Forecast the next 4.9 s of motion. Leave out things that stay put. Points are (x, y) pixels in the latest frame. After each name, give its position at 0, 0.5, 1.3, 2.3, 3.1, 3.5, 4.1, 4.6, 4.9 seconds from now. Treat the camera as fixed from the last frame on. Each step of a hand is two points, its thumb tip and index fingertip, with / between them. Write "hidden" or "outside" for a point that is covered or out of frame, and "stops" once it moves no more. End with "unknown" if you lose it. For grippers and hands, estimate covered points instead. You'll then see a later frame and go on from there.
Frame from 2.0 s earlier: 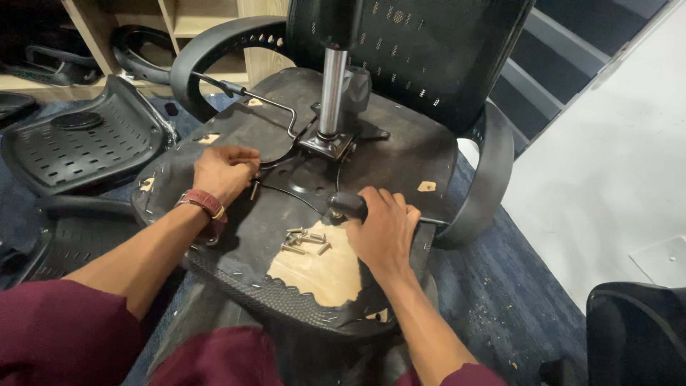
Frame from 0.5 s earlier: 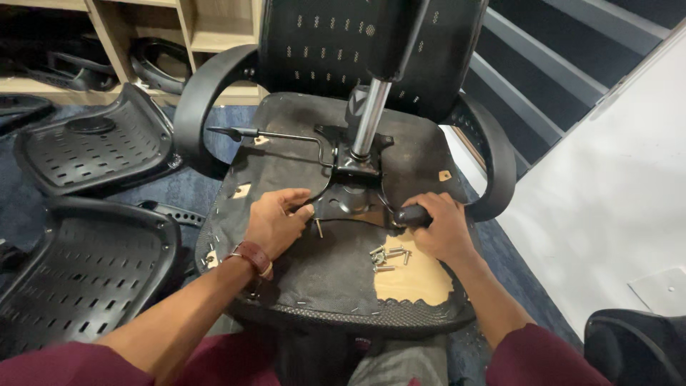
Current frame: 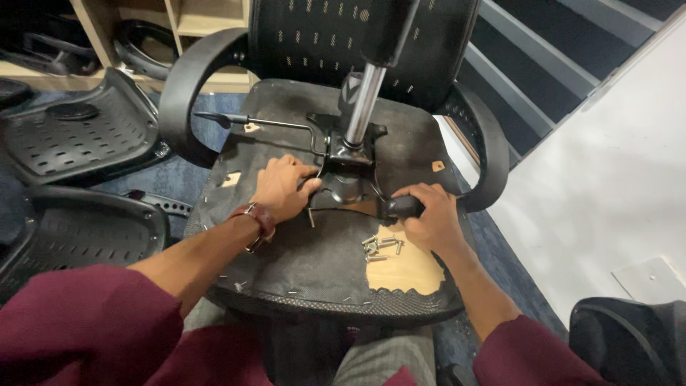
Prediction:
black office chair: (350, 161) (355, 160) (355, 160) (355, 160) (355, 160) (355, 160) (353, 157) (344, 155) (339, 151)
black-handled screwdriver: (414, 206) (413, 205) (414, 205) (414, 206) (413, 206) (413, 206) (405, 205) (382, 205) (367, 203)
left hand: (317, 182)/(315, 172) (322, 185)/(325, 168) (320, 184)/(322, 176) (319, 184)/(324, 175) (318, 182)/(324, 175) (318, 183)/(324, 176) (314, 175)/(319, 165) (298, 168)/(304, 159) (291, 164)/(301, 151)
right hand: (409, 220)/(397, 202) (411, 220)/(394, 199) (410, 217)/(398, 200) (414, 219)/(400, 201) (410, 215)/(398, 200) (411, 218)/(399, 202) (396, 217)/(394, 199) (380, 215)/(373, 197) (352, 209)/(363, 202)

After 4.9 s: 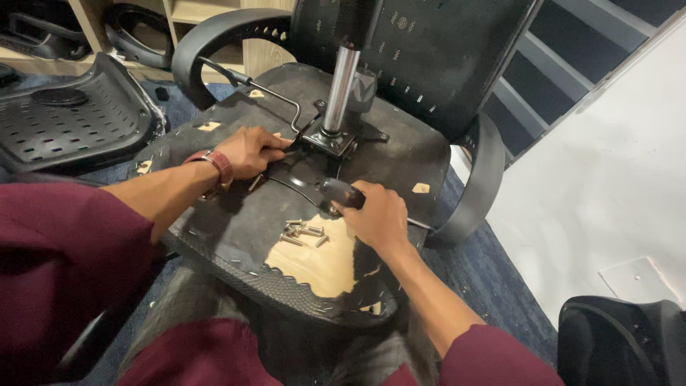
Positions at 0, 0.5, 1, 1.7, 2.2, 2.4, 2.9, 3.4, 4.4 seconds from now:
black office chair: (327, 145) (318, 141) (332, 147) (342, 156) (345, 153) (347, 151) (350, 162) (361, 166) (376, 158)
black-handled screwdriver: (352, 197) (323, 190) (341, 181) (399, 190) (400, 192) (396, 194) (406, 207) (415, 210) (408, 223)
left hand: (278, 156)/(289, 143) (266, 145)/(276, 134) (302, 165)/(302, 140) (404, 263)/(422, 260) (398, 274)/(421, 255) (387, 270)/(416, 263) (344, 275)/(376, 272) (329, 278)/(343, 294) (324, 273)/(348, 294)
right hand: (336, 203)/(348, 196) (305, 199)/(324, 189) (327, 196)/(341, 182) (388, 208)/(403, 178) (386, 210)/(405, 180) (382, 215)/(394, 188) (393, 235)/(399, 215) (407, 237)/(408, 217) (402, 248)/(399, 235)

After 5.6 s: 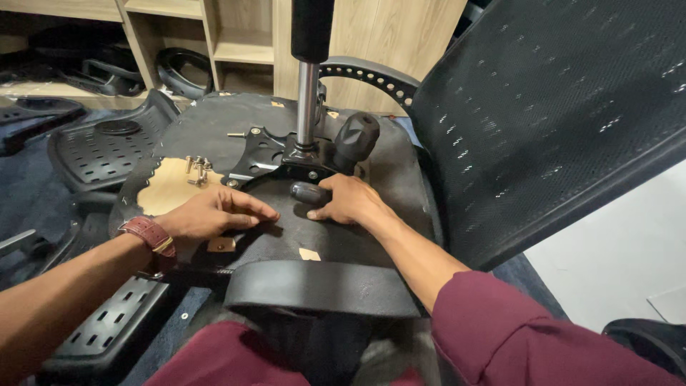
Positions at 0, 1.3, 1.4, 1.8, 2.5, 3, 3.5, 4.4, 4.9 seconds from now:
black-handled screwdriver: (319, 195) (334, 199) (334, 198) (334, 201) (335, 201) (334, 209) (366, 213) stops
metal screw: hidden hidden hidden hidden (212, 175) (270, 181) (336, 188) (365, 192) (365, 205)
left hand: (256, 223)/(275, 216) (191, 174)/(197, 166) (190, 171)/(196, 162) (194, 184)/(206, 164) (211, 176)/(215, 167) (227, 163)/(247, 151) (341, 199)/(340, 184) (362, 191)/(362, 179) (343, 204)/(349, 200)
right hand: (310, 218)/(319, 196) (318, 223)/(326, 201) (318, 224)/(325, 202) (320, 226)/(326, 203) (321, 227)/(327, 206) (324, 236)/(327, 204) (337, 191)/(344, 191) (364, 191)/(368, 192) (368, 203)/(374, 204)

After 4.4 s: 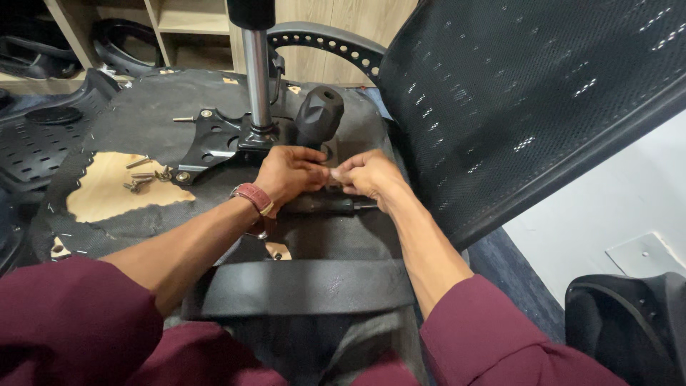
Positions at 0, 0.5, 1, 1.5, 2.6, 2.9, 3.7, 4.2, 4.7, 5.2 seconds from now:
black-handled screwdriver: (325, 206) (325, 206) (325, 206) (325, 206) (325, 206) (329, 204) (332, 131) (351, 113) (397, 100) (392, 98)
metal screw: (331, 174) (333, 187) (334, 188) (334, 186) (334, 185) (331, 185) (333, 181) (336, 183) (338, 184) (339, 176)
left hand: (328, 173)/(327, 159) (308, 190)/(314, 184) (310, 194)/(317, 186) (310, 193)/(316, 188) (311, 191)/(319, 181) (325, 201)/(317, 189) (317, 152)/(299, 128) (326, 191)/(322, 173) (335, 191)/(334, 180) (333, 190)/(338, 178)
right hand: (331, 172)/(335, 173) (336, 185)/(342, 185) (341, 176)/(347, 179) (340, 170)/(341, 172) (334, 174)/(337, 177) (335, 174)/(337, 176) (321, 163)/(325, 148) (336, 133)/(342, 136) (376, 105)/(370, 122) (366, 108)/(364, 122)

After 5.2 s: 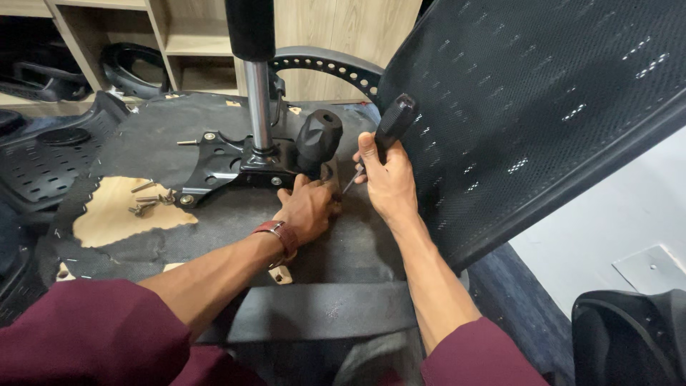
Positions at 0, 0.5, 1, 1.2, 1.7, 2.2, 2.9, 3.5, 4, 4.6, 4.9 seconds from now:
black-handled screwdriver: (384, 137) (389, 136) (389, 139) (391, 138) (390, 137) (388, 137) (377, 133) (371, 134) (362, 128) (354, 131) (362, 127)
left hand: (331, 212)/(337, 200) (324, 210)/(329, 197) (323, 204)/(333, 199) (331, 199)/(337, 197) (328, 201)/(333, 191) (335, 204)/(321, 190) (324, 202)/(325, 188) (335, 212)/(332, 198) (334, 209)/(327, 199) (338, 207)/(333, 196) (336, 208)/(332, 195)
right hand: (362, 135)/(360, 147) (369, 133)/(364, 144) (368, 135)/(365, 145) (370, 134)/(366, 143) (366, 135)/(365, 146) (359, 138)/(368, 137) (359, 135)/(353, 142) (346, 151)/(360, 119) (354, 137)/(386, 86) (356, 118)/(357, 77) (355, 115)/(360, 86)

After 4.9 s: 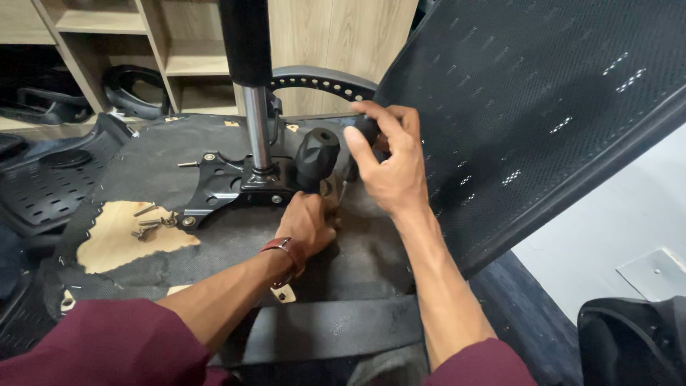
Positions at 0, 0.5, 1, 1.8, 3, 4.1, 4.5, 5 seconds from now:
black-handled screwdriver: (359, 145) (367, 152) (355, 153) (345, 155) (337, 148) (353, 147) stops
left hand: (336, 223)/(332, 211) (336, 214)/(320, 203) (333, 215)/(327, 209) (332, 218)/(322, 204) (336, 219)/(339, 210) (337, 218)/(334, 209) stops
right hand: (352, 133)/(356, 106) (367, 127)/(371, 87) (361, 139)/(358, 103) (341, 138)/(338, 97) (333, 130)/(328, 96) (348, 136)/(340, 98) (349, 136)/(341, 97) (335, 147)/(346, 114)

